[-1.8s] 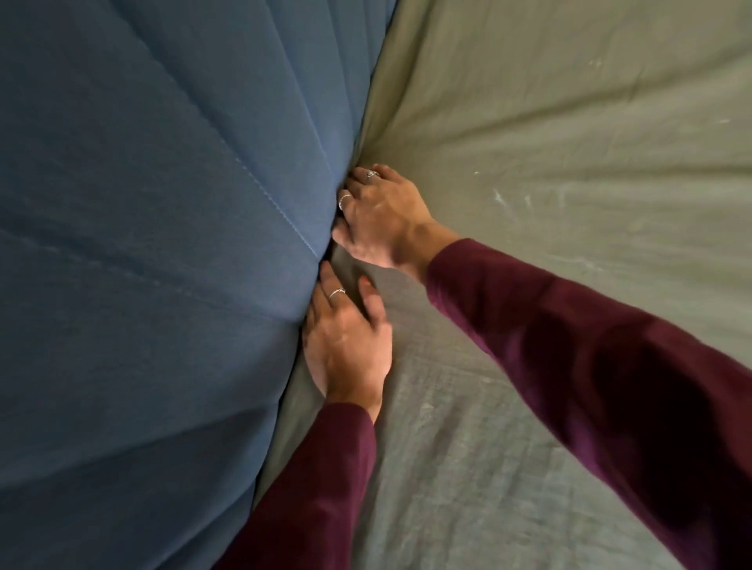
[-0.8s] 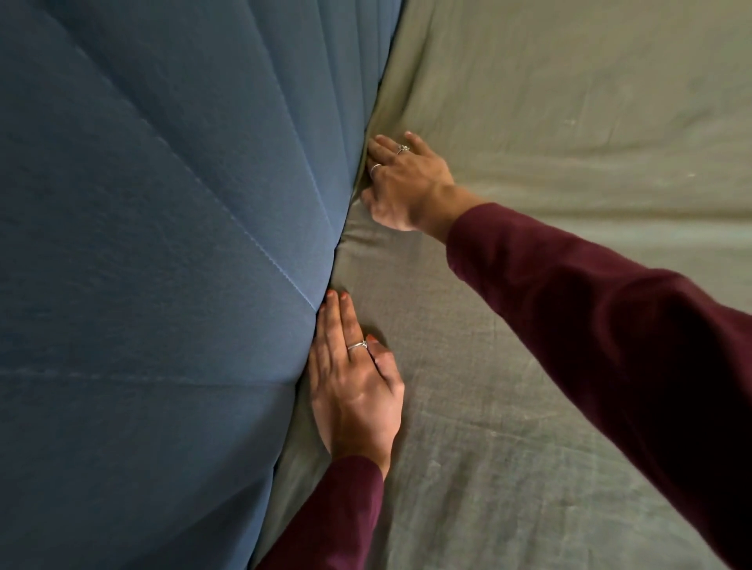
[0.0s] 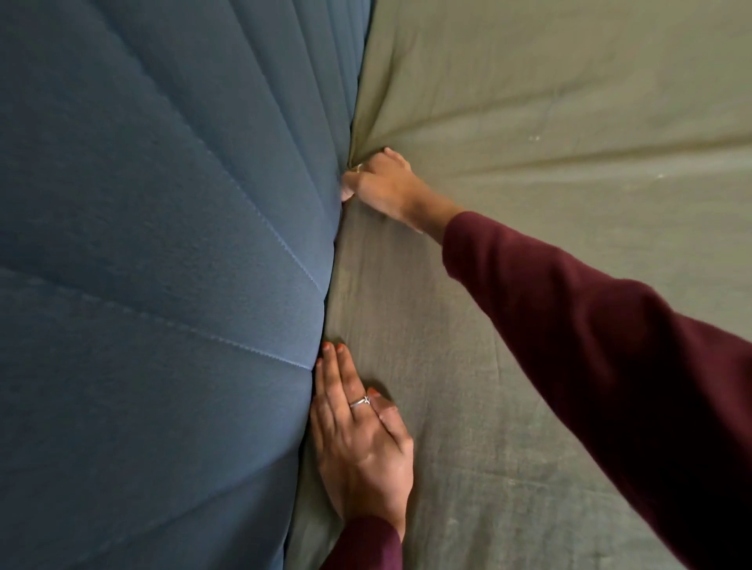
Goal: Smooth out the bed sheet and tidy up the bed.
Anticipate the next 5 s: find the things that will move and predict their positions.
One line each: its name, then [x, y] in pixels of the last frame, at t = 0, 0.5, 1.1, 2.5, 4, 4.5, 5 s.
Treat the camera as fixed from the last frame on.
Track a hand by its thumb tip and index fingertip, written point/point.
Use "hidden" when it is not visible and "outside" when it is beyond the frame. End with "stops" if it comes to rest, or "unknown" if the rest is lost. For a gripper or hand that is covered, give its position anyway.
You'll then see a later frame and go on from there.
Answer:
olive green bed sheet: [541, 223] [512, 312] [500, 291] outside hidden hidden outside
left hand: [370, 396]/[341, 351] [371, 398]/[342, 351] [373, 396]/[343, 348] outside unknown
right hand: [342, 189]/[340, 203] [349, 158]/[357, 140] [349, 137]/[351, 134] outside unknown

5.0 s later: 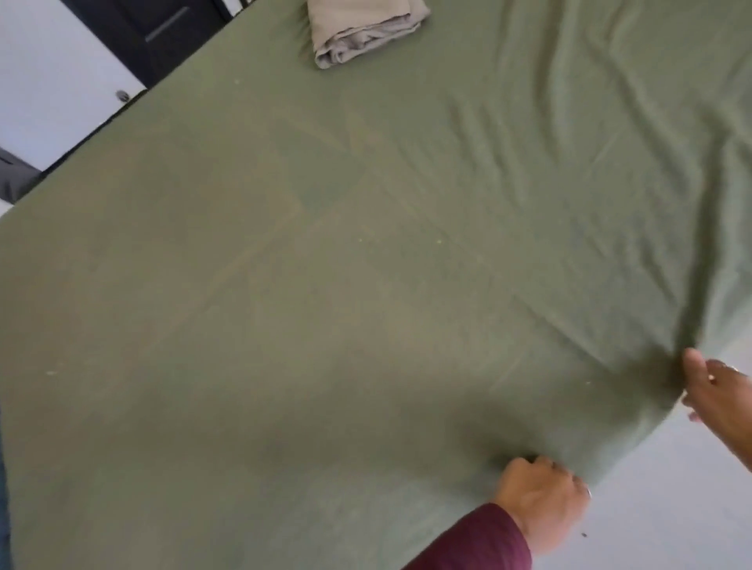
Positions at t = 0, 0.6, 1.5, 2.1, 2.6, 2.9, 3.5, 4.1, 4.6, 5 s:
olive green bed sheet: [353, 259] [407, 161] [578, 70] outside outside outside outside outside outside outside
left hand: [564, 502]/[560, 487] [636, 395]/[638, 394] outside outside outside outside outside outside outside outside
right hand: [690, 349]/[684, 388] [748, 297]/[727, 337] outside outside outside outside outside outside outside outside

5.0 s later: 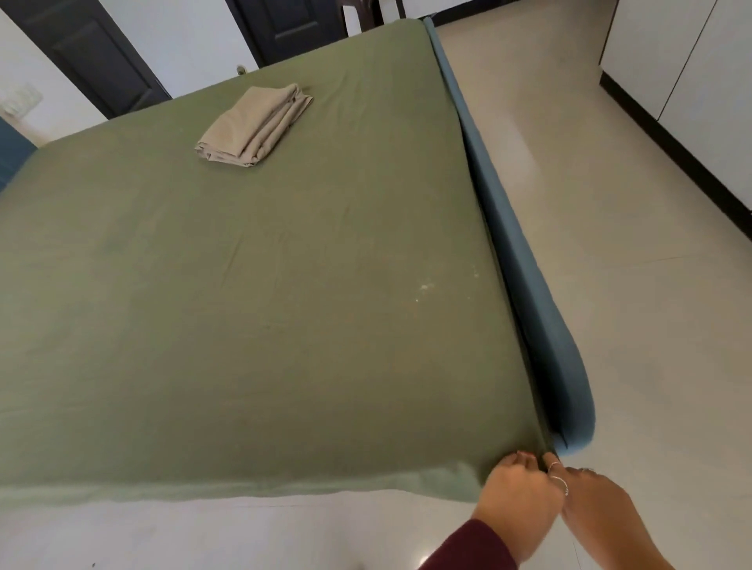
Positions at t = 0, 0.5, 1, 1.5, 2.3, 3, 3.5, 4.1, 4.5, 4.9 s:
olive green bed sheet: [247, 259] [199, 253] [194, 250] [182, 238] [235, 220] [246, 195] [273, 173] [311, 137] [324, 98] [325, 85]
left hand: [546, 532]/[540, 510] [362, 520]/[357, 481] [326, 506]/[327, 499] [351, 531]/[354, 499] [504, 464]/[490, 464] [452, 260]/[424, 244] [388, 211]/[364, 207] [407, 148]/[387, 152] [449, 135]/[433, 134] [450, 136]/[436, 136]
right hand: [581, 554]/[559, 497] [458, 397]/[457, 387] [446, 536]/[429, 501] [428, 444]/[482, 459] [524, 436]/[532, 459] [461, 254]/[446, 249] [384, 210]/[369, 201] [395, 142]/[387, 140] [406, 110]/[410, 96] [400, 108]/[397, 102]

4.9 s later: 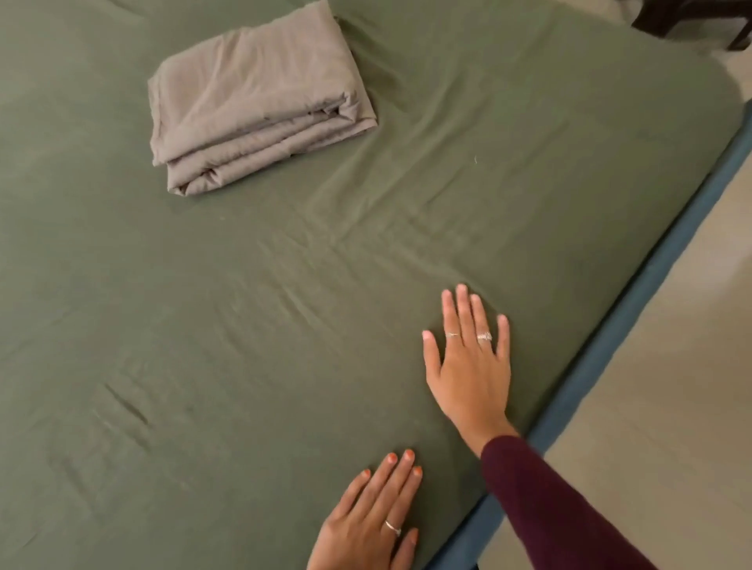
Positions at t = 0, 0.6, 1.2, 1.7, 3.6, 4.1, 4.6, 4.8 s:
olive green bed sheet: [235, 270] [310, 227] [386, 112] [423, 99] hidden hidden [394, 185] [394, 185]
left hand: [411, 527]/[413, 468] [441, 221]/[409, 201] [614, 208]/[591, 215] [653, 137]/[616, 114] unknown
right hand: [435, 333]/[457, 298] [459, 208]/[451, 179] [643, 68]/[656, 55] [670, 33]/[670, 57] unknown

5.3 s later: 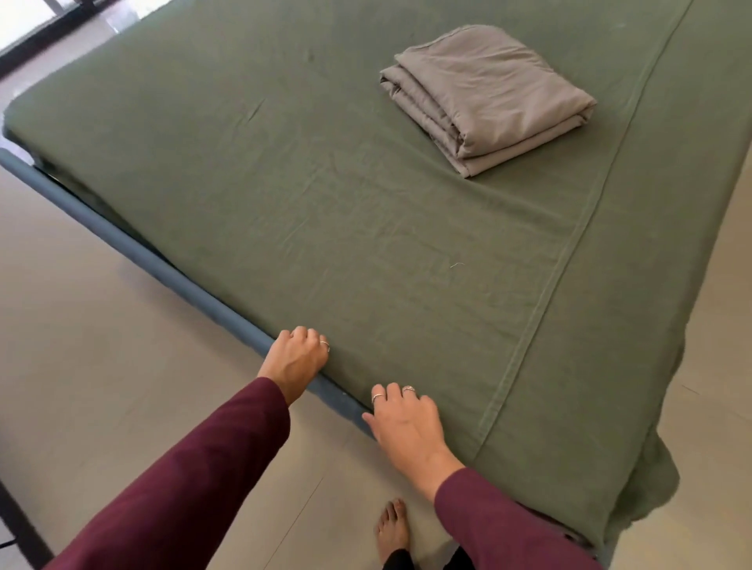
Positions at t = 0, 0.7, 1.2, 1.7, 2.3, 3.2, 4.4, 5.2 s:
olive green bed sheet: [388, 200] [386, 199] [375, 210] [379, 212] [416, 202] [431, 197] outside outside
left hand: [278, 381]/[296, 372] [312, 342]/[314, 346] [329, 375]/[312, 370] [410, 449]/[396, 414] [446, 491]/[433, 440] [459, 465]/[443, 445] [435, 319]/[428, 261] [410, 335]/[418, 320]
right hand: [373, 445]/[388, 420] [392, 476]/[382, 438] [368, 479]/[390, 444] [429, 455]/[429, 420] [493, 529]/[493, 503] [542, 516]/[541, 537] [519, 344]/[522, 359] [483, 140]/[487, 130]

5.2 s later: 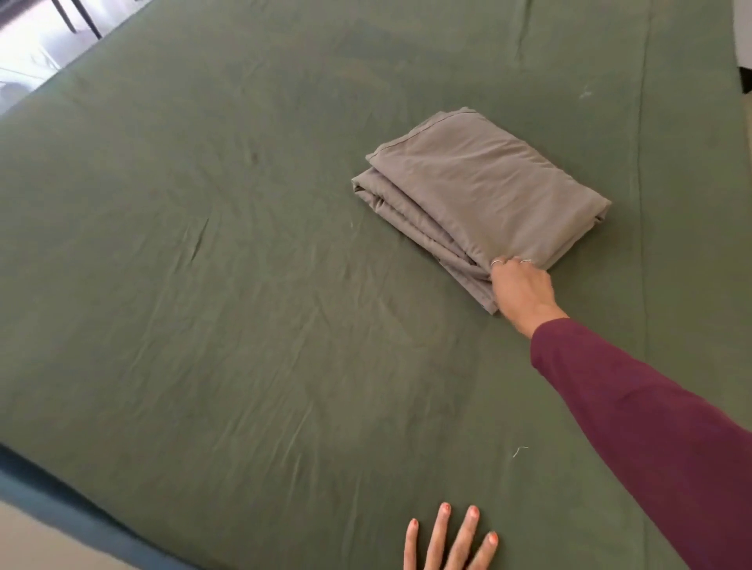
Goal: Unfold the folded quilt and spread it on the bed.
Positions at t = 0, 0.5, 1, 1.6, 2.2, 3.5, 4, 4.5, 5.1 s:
beige quilt: [482, 202] [522, 269] outside outside outside outside outside outside hidden
left hand: [494, 567]/[490, 528] outside/[443, 544] outside unknown
right hand: [513, 275]/[509, 257] [723, 379]/[686, 359] unknown

